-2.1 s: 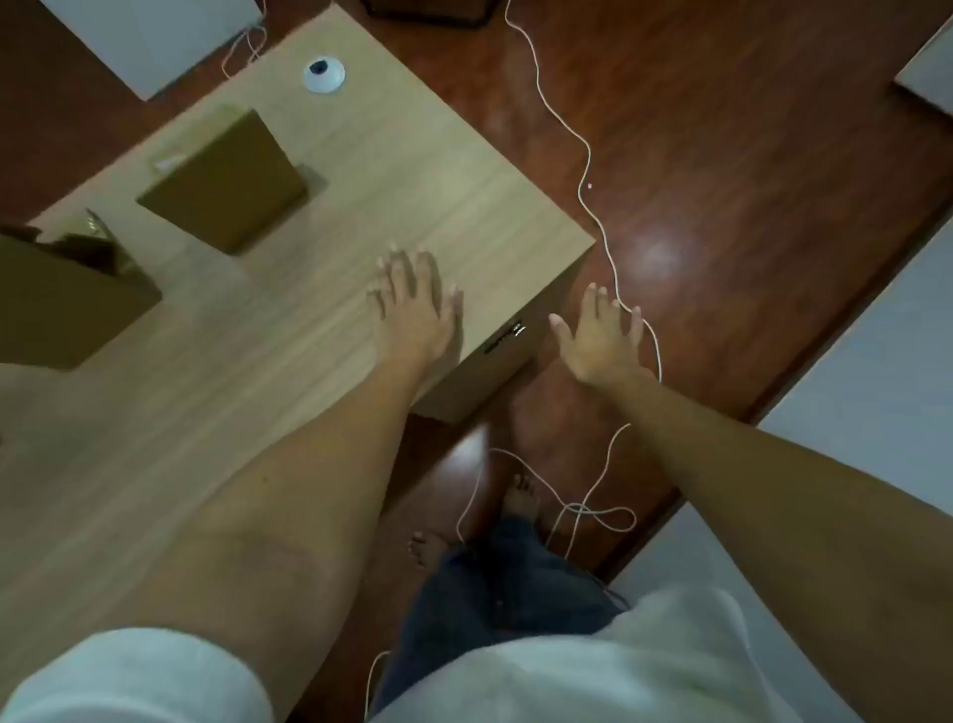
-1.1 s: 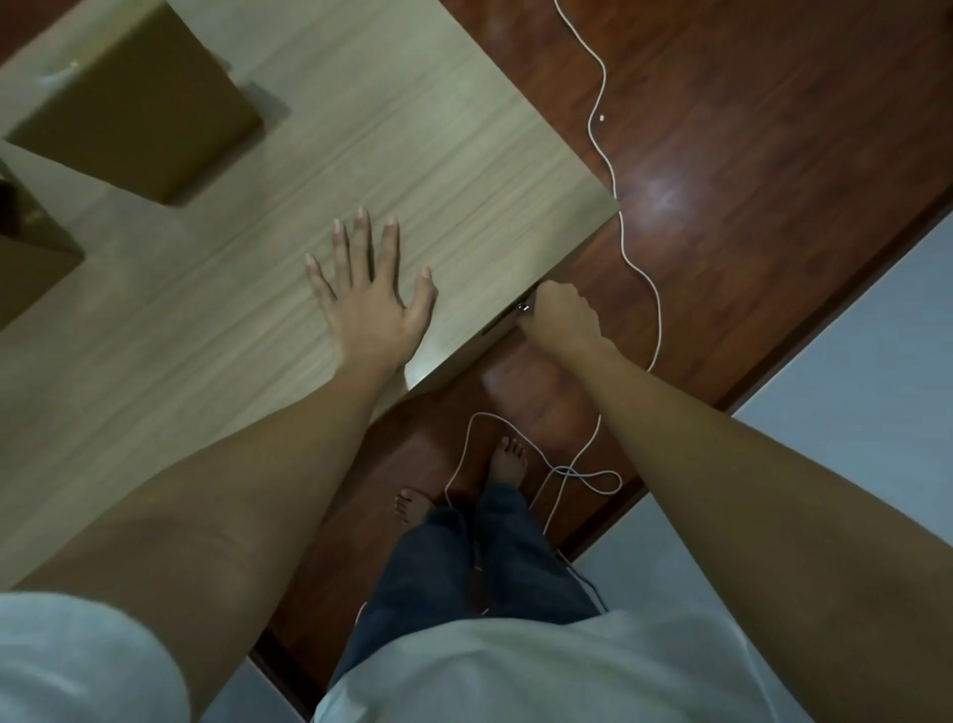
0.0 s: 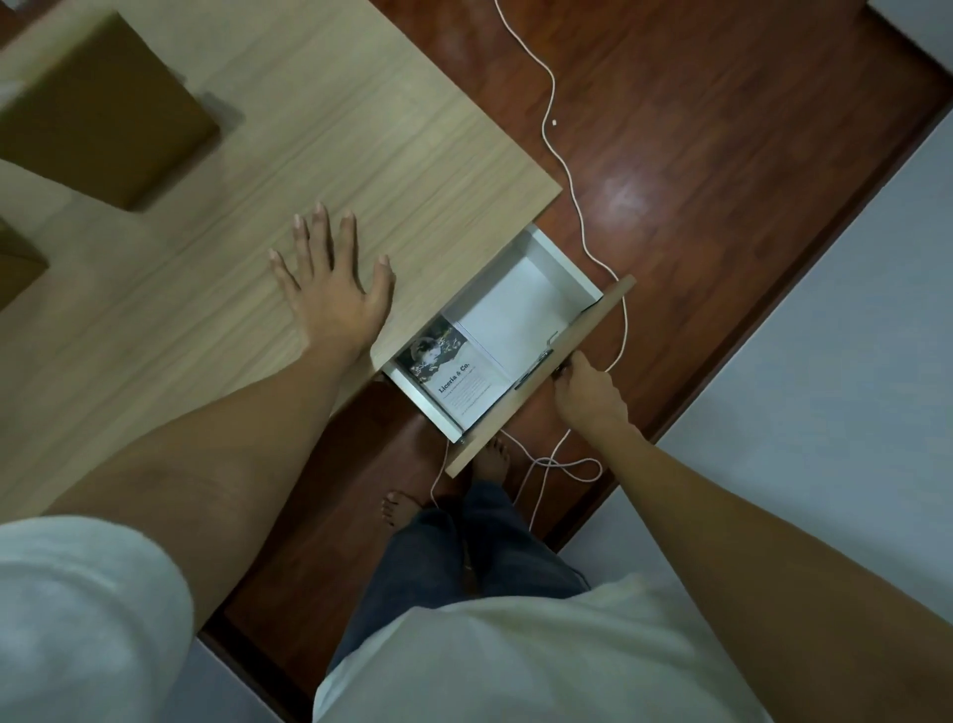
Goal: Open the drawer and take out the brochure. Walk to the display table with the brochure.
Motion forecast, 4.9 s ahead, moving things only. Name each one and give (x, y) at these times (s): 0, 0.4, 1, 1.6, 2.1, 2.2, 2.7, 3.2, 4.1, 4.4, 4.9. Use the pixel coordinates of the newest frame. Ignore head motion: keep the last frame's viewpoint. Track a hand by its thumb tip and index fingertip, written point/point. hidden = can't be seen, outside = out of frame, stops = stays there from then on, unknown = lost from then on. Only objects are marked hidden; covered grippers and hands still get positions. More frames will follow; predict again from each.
stack of assorted brochures: (454, 373) (454, 373) (454, 373) (461, 373) (457, 377) (458, 376) (512, 364) (588, 334) (895, 19) outside outside
left hand: (380, 261)/(348, 219) (380, 308)/(359, 276) (444, 382)/(450, 382) (432, 378)/(428, 374) (430, 378)/(431, 373) (430, 376)/(433, 369) (465, 334)/(481, 367) (561, 306)/(559, 319) outside/(848, 10) outside outside
right hand: (562, 371)/(564, 373) (535, 365)/(549, 370) (479, 351)/(493, 357) (461, 342)/(481, 347) (455, 370)/(470, 342) (459, 371)/(471, 340) (522, 381)/(527, 377) (585, 366)/(577, 337) (915, 6)/(901, 18) outside outside

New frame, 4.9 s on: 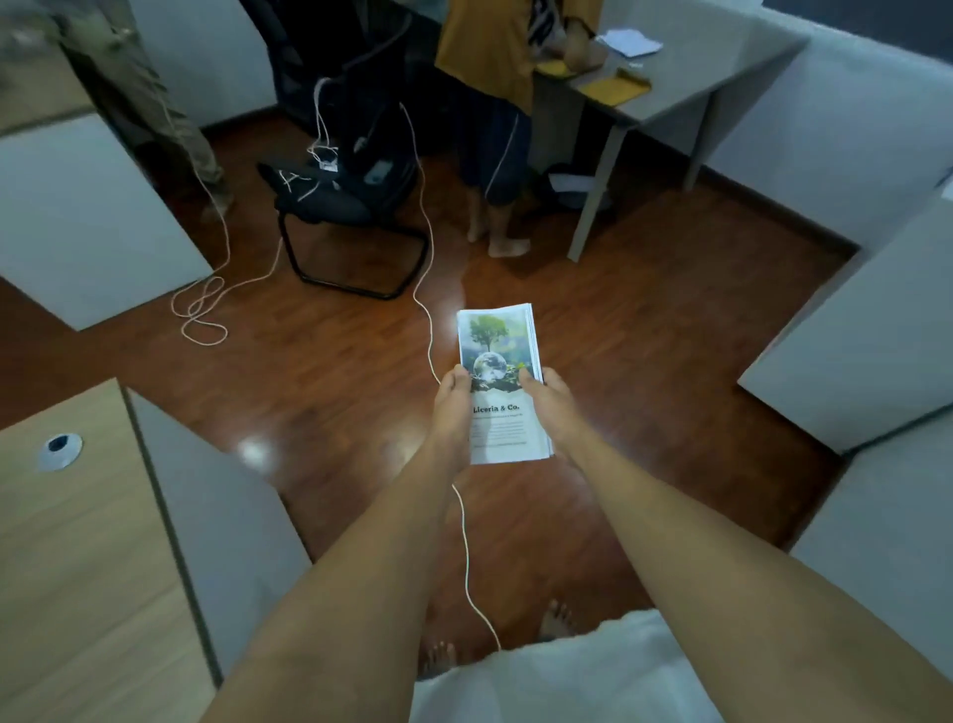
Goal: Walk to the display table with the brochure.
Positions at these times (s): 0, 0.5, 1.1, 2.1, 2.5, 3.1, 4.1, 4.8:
stack of assorted brochures: (503, 385) (447, 326) (285, 246) (168, 171) (119, 168) outside outside outside
left hand: (464, 375)/(483, 382) (408, 321)/(429, 321) (245, 246)/(267, 249) (133, 179)/(150, 181) (84, 178)/(100, 173) outside outside outside
right hand: (518, 379)/(515, 387) (458, 311)/(455, 319) (295, 228)/(292, 238) (170, 150)/(168, 160) (113, 142)/(118, 161) outside outside outside

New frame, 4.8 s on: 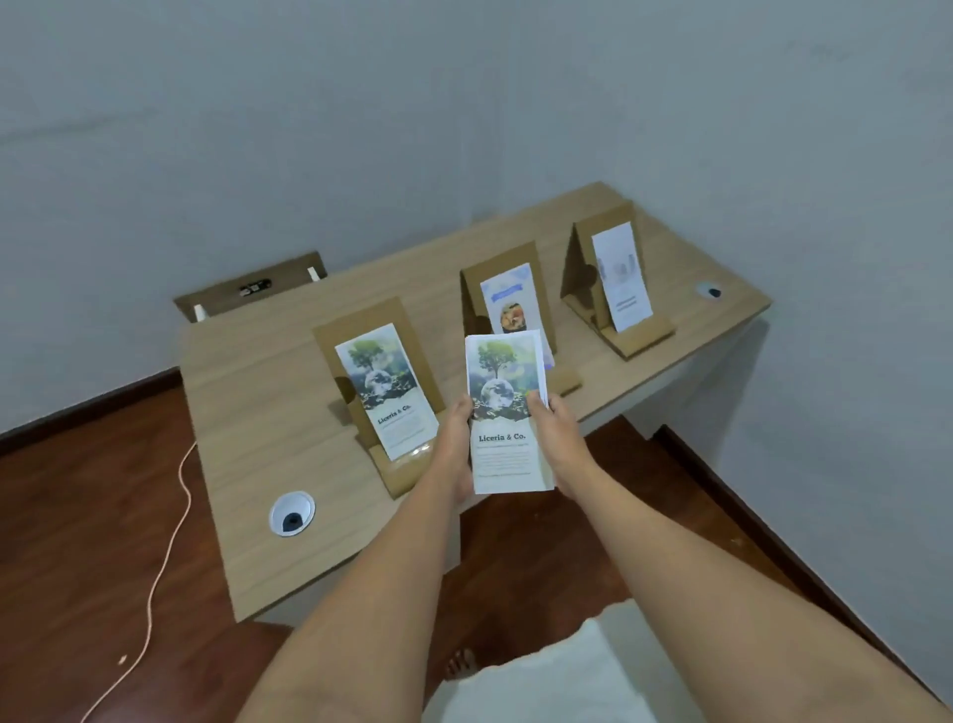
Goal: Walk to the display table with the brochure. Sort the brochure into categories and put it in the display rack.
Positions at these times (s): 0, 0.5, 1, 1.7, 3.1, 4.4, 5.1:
stack of assorted brochures: (508, 413) (445, 400) (402, 418) (399, 404) (406, 398) stops
left hand: (473, 394)/(501, 404) (408, 395)/(424, 395) (379, 421)/(386, 420) (356, 402)/(386, 400) (355, 400)/(378, 404) (372, 394)/(390, 399) (378, 401)/(383, 403)
right hand: (529, 391)/(518, 399) (445, 393)/(462, 379) (409, 405)/(423, 409) (415, 385)/(411, 384) (429, 374)/(429, 377) (430, 382)/(428, 380) (430, 376)/(434, 374)

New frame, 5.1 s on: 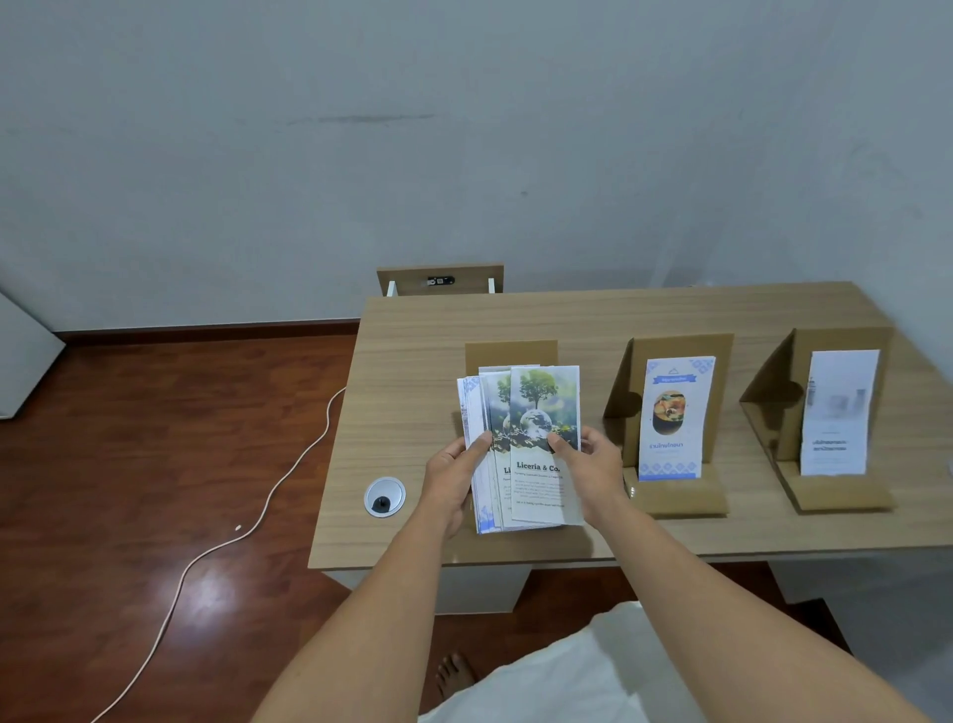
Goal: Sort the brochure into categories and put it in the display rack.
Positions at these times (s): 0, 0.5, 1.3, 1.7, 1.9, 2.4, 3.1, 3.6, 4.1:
right hand: (551, 435)/(556, 434) (552, 435)/(560, 435) (528, 452)/(534, 440) (537, 446)/(546, 443) (545, 439)/(540, 445) (542, 428)/(545, 397) (550, 428)/(548, 419) (549, 429)/(545, 416) (546, 427)/(543, 411)

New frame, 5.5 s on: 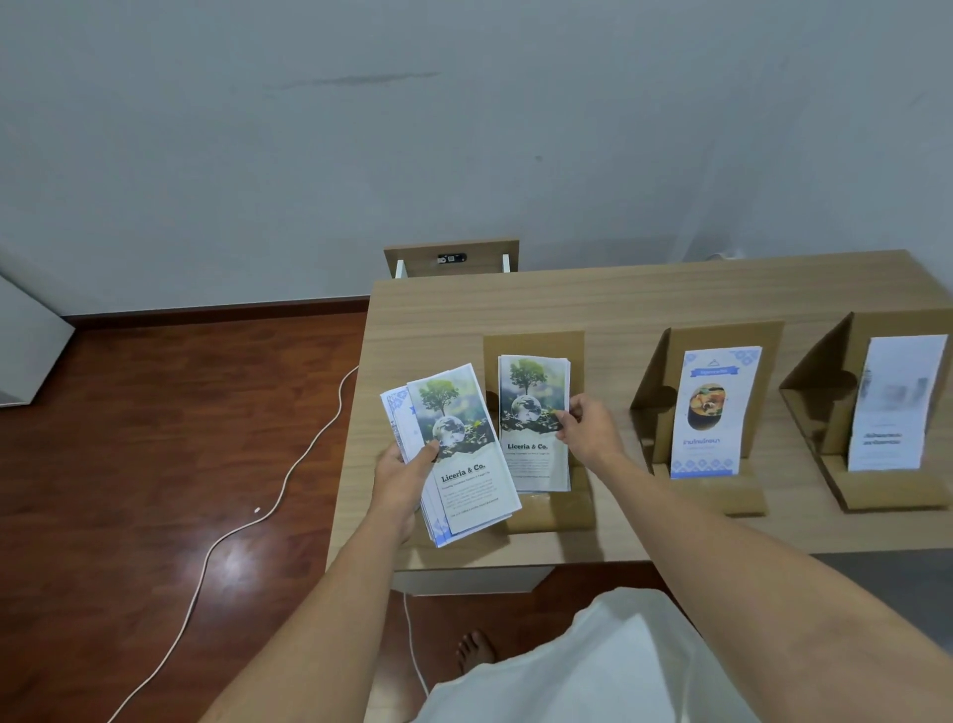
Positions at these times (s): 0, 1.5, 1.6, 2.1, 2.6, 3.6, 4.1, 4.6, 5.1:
stack of assorted brochures: (451, 455) (400, 465) (385, 473) (332, 496) (344, 497) (587, 488) (735, 506) (730, 477) (733, 465)
green tree brochures: hidden (433, 440) (431, 434) (419, 442) (426, 463) stops
left hand: (439, 441)/(435, 439) (393, 443)/(398, 437) (373, 448)/(376, 443) (311, 477)/(311, 475) (324, 476)/(328, 476) (552, 449)/(561, 452) (686, 474)/(710, 480) (690, 440)/(693, 447) (688, 426)/(694, 438)
right hand: (561, 410)/(561, 413) (450, 426)/(452, 436) (450, 418)/(450, 426) (450, 436)/(448, 429) (456, 456)/(465, 447) (616, 471)/(617, 475) (762, 476)/(757, 475) (754, 449)/(743, 432) (757, 435)/(761, 418)

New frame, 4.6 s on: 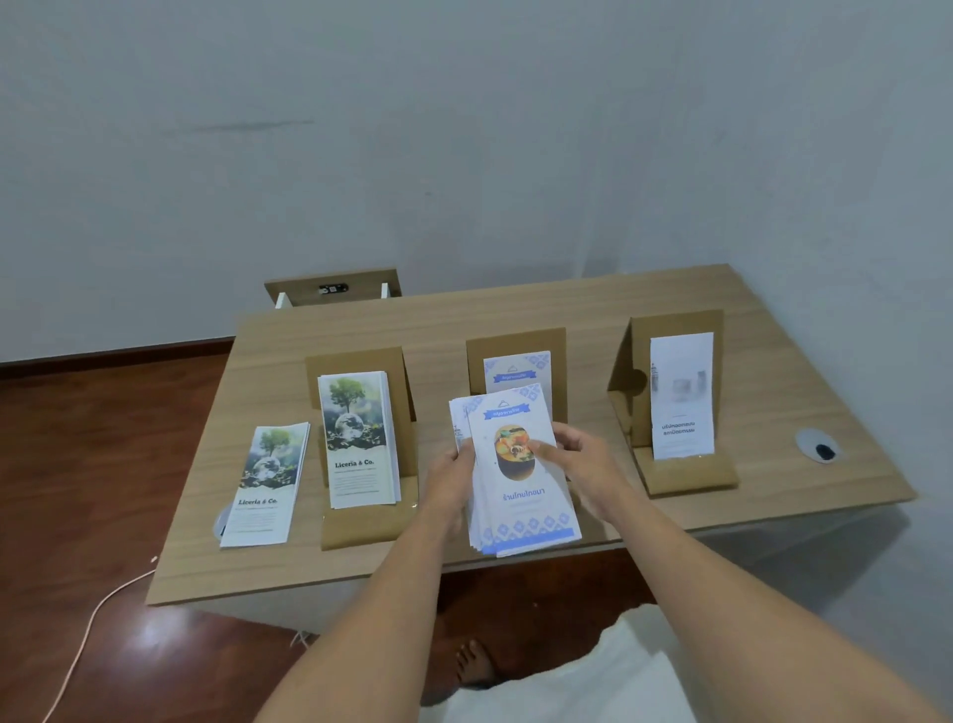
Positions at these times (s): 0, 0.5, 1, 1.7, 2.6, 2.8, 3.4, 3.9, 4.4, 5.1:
stack of assorted brochures: (515, 471) (522, 460) (516, 459) (449, 464) (447, 467) (450, 464) (454, 468) (373, 487) (202, 493) (130, 517)
blue food brochures: hidden hidden hidden (530, 397) (519, 413) stops
left hand: (480, 439)/(489, 447) (481, 427)/(492, 438) (469, 429)/(483, 442) (413, 439)/(424, 446) (411, 443)/(425, 450) (413, 441)/(427, 449) (413, 448)/(426, 453) (329, 476)/(341, 467) (176, 483)/(195, 473) (98, 499)/(117, 499)
right hand: (529, 443)/(530, 429) (538, 430)/(546, 415) (536, 428)/(547, 429) (563, 385)/(563, 388) (553, 396)/(548, 402) (551, 400)/(554, 405) (483, 439)/(496, 447) (410, 475)/(417, 478) (282, 450)/(292, 454) (284, 442)/(290, 449)

